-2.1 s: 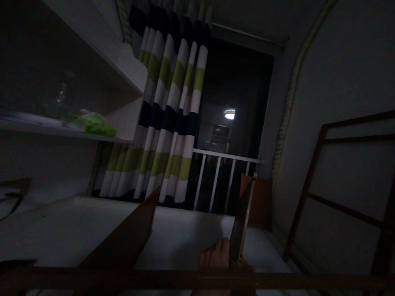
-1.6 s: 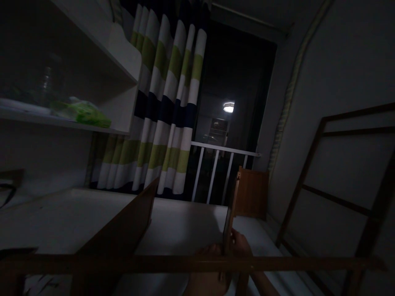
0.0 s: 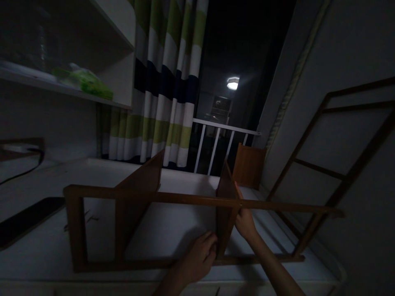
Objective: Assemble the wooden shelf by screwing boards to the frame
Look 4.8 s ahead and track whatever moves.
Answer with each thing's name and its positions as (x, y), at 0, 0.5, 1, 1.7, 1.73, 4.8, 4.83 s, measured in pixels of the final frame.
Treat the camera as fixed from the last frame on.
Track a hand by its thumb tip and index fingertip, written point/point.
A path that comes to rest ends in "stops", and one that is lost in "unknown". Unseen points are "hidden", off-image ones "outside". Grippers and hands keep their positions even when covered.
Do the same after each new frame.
wooden shelf board: (225, 201) (226, 206) (224, 211) (226, 212) (226, 212) (225, 221) (226, 220)
left hand: (213, 247)/(219, 251) (224, 255)/(224, 256) (222, 261)/(219, 264) (209, 237)/(216, 233) (210, 231)/(215, 226) unknown
right hand: (229, 204)/(236, 184) (229, 212)/(225, 204) (228, 216)/(226, 212) (230, 221)/(228, 209) (230, 221)/(228, 208) (216, 192)/(221, 187) (216, 192)/(221, 187)

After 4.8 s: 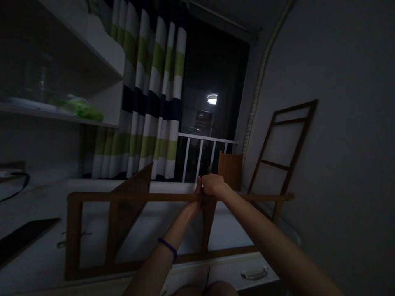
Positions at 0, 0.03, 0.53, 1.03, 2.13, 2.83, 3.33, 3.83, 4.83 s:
right hand: (200, 188)/(203, 185) (200, 188)/(203, 185) (203, 189)/(206, 186) (203, 190)/(206, 189) (220, 207)/(218, 205) (219, 203)/(216, 201) stops

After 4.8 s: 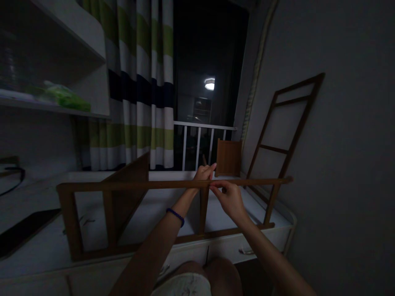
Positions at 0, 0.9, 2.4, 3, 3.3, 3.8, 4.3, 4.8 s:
metal hex key: hidden hidden hidden (222, 218) (215, 224) (219, 197) (212, 195) (213, 193)
left hand: (217, 164)/(211, 179) (220, 169)/(211, 183) (219, 171)/(211, 183) stops
right hand: (212, 187)/(210, 186) (213, 187)/(211, 189) (214, 193)/(213, 195) (219, 204)/(211, 205) (215, 220)/(209, 217) (219, 204)/(217, 193) (218, 200)/(214, 201) (218, 197)/(214, 195)

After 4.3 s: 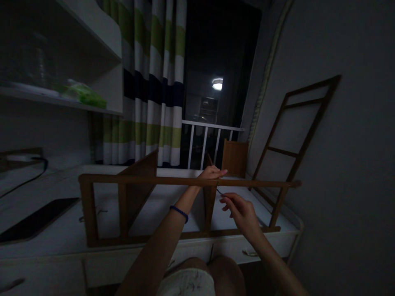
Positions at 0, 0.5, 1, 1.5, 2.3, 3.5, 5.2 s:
left hand: (227, 172)/(216, 181) (227, 172)/(216, 181) (227, 172)/(217, 181) (227, 172)/(217, 181) (227, 171)/(217, 181) (225, 169)/(225, 173) (227, 172)/(223, 178)
right hand: (226, 199)/(222, 199) (226, 196)/(222, 193) (226, 195)/(222, 192) (226, 194)/(222, 191) (225, 196)/(220, 197) (218, 178)/(220, 178) (215, 186)/(217, 183)

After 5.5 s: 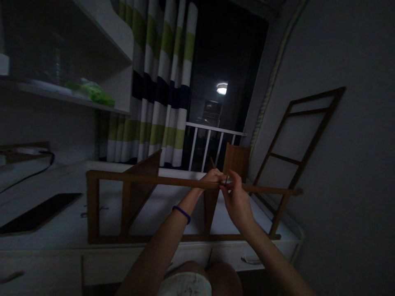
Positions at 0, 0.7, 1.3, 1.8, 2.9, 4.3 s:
metal hex key: (226, 183) (226, 184) (223, 194) (217, 193) (227, 191) (213, 188)
left hand: (229, 173)/(230, 174) (229, 177)/(220, 184) stops
right hand: (224, 187)/(228, 174) (226, 191)/(228, 182) (225, 201)/(224, 201) (212, 196)/(215, 199) (229, 195)/(229, 189) (215, 198)/(212, 187)

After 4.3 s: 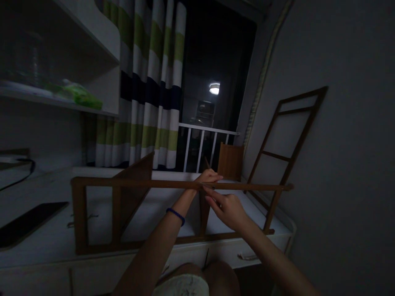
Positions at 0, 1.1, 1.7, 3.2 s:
metal hex key: (207, 189) (204, 191) (213, 190) (216, 191)
right hand: (209, 199)/(205, 188) (216, 208)/(205, 194) (209, 200)/(213, 188) (218, 195)/(216, 192)

